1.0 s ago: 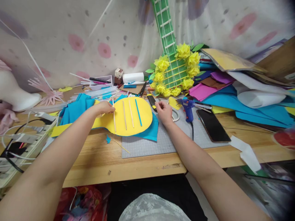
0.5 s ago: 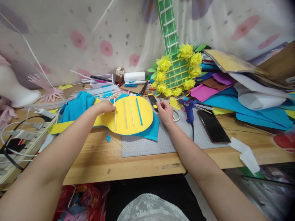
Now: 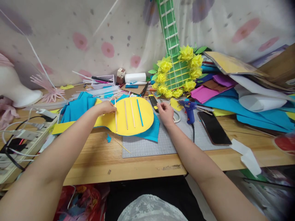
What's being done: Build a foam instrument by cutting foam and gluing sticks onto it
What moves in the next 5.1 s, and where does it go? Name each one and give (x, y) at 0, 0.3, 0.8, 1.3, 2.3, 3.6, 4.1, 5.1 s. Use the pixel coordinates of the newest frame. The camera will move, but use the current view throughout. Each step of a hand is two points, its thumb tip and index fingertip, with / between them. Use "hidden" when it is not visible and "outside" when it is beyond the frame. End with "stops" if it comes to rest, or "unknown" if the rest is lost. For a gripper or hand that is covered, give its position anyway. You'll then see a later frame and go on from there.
right hand: (158, 103)/(158, 108) (158, 103)/(158, 108) (158, 104)/(158, 108) (158, 103)/(158, 109) (123, 114)/(124, 111) (130, 112)/(133, 110) (128, 110)/(132, 109) (133, 109)/(137, 109)

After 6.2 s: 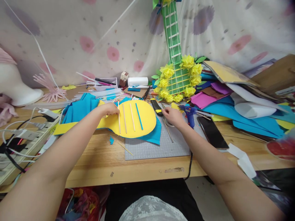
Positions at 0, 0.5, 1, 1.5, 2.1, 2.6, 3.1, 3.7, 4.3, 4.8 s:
white-handled scissors: (166, 117) (166, 117) (166, 117) (166, 117) (166, 117) (166, 117) (166, 117) (173, 116) (174, 115) (169, 112)
pale pink stick: (119, 118) (119, 118) (119, 119) (119, 119) (119, 118) (119, 117) (119, 118) (115, 112) (117, 99) (125, 102)
left hand: (120, 114)/(117, 115) (119, 114)/(116, 114) (120, 114)/(117, 114) (120, 112)/(116, 109) (120, 113)/(117, 109) (120, 111)/(119, 110) (120, 109)/(119, 109) (117, 102)/(114, 102) (118, 102)/(118, 99) (126, 107)/(122, 103)
right hand: (162, 110)/(164, 114) (163, 111)/(164, 114) (161, 110)/(162, 112) (159, 111)/(160, 113) (160, 112)/(161, 114) (161, 112)/(162, 114) (161, 113)/(161, 116) (169, 116)/(169, 114) (169, 115)/(174, 116) (151, 113)/(156, 105)

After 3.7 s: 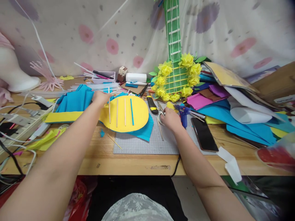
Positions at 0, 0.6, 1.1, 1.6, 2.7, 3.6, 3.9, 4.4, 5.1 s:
white-handled scissors: (161, 113) (162, 112) (149, 105) (132, 106) (154, 106) (157, 107) (157, 107) (157, 106) (160, 108)
pale pink stick: (109, 106) (110, 92) (118, 95) (124, 94) (148, 96) (153, 96) (153, 96) (154, 95) (146, 88)
left hand: (112, 96)/(108, 96) (110, 95)/(111, 92) (118, 100)/(114, 96) (122, 99)/(118, 94) (146, 99)/(145, 100) (151, 99)/(150, 104) (151, 99)/(150, 105) (151, 99)/(150, 106) (144, 92)/(144, 97)
right hand: (162, 115)/(163, 112) (163, 114)/(168, 114) (143, 109)/(149, 102) (124, 112)/(132, 110) (149, 110)/(149, 110) (152, 110)/(151, 111) (153, 110)/(153, 111) stops

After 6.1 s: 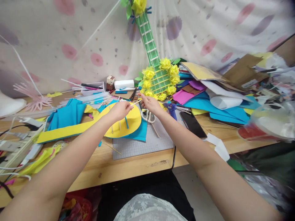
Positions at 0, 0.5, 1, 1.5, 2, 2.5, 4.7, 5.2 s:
white-handled scissors: (147, 114) (147, 114) (148, 114) (147, 114) (150, 112) (132, 111) (152, 110) (153, 111)
pale pink stick: (134, 103) (136, 102) (97, 117) (101, 122) (110, 111) (117, 103) hidden (108, 124)
left hand: (132, 107)/(130, 111) (136, 105)/(133, 110) (109, 98)/(104, 98) (111, 106)/(110, 107) (117, 109)/(116, 111) (121, 107)/(120, 107) unknown
right hand: (140, 95)/(141, 104) (138, 91)/(141, 104) (156, 109)/(156, 107) (149, 111)/(151, 110) (148, 110)/(151, 118) (131, 121)/(134, 110) (149, 111)/(154, 111) (149, 110)/(155, 111)

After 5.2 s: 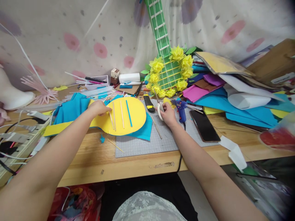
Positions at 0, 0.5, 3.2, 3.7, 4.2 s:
left hand: (111, 111)/(106, 112) (109, 112)/(106, 112) (135, 107)/(132, 106) stops

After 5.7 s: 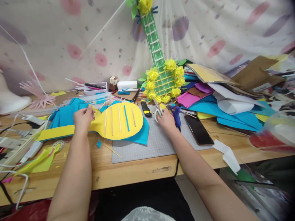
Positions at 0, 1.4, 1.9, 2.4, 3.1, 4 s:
yellow foam guitar cutout: (112, 123) (108, 122) (100, 111) (102, 109) (99, 113) (99, 113)
white-handled scissors: (158, 110) (154, 124) stops
pale pink stick: (106, 123) (106, 123) (106, 123) (106, 123) (106, 123) (85, 124)
short pink stick: (134, 118) (134, 118) (134, 118) (134, 118) (122, 103) (138, 120)
flat blue foam sheet: (140, 135) (140, 135) (140, 135) (125, 130) (129, 134) (129, 134)
left hand: (91, 106)/(96, 112) (94, 130)/(93, 116) (87, 120)/(84, 108) (92, 118)/(88, 106) (103, 124)/(104, 119) (88, 122)/(90, 124)
right hand: (158, 116)/(161, 112) (137, 117)/(138, 116) (133, 113)/(134, 113) (129, 129)/(129, 120) (125, 108)/(126, 105) (134, 123)/(133, 123)

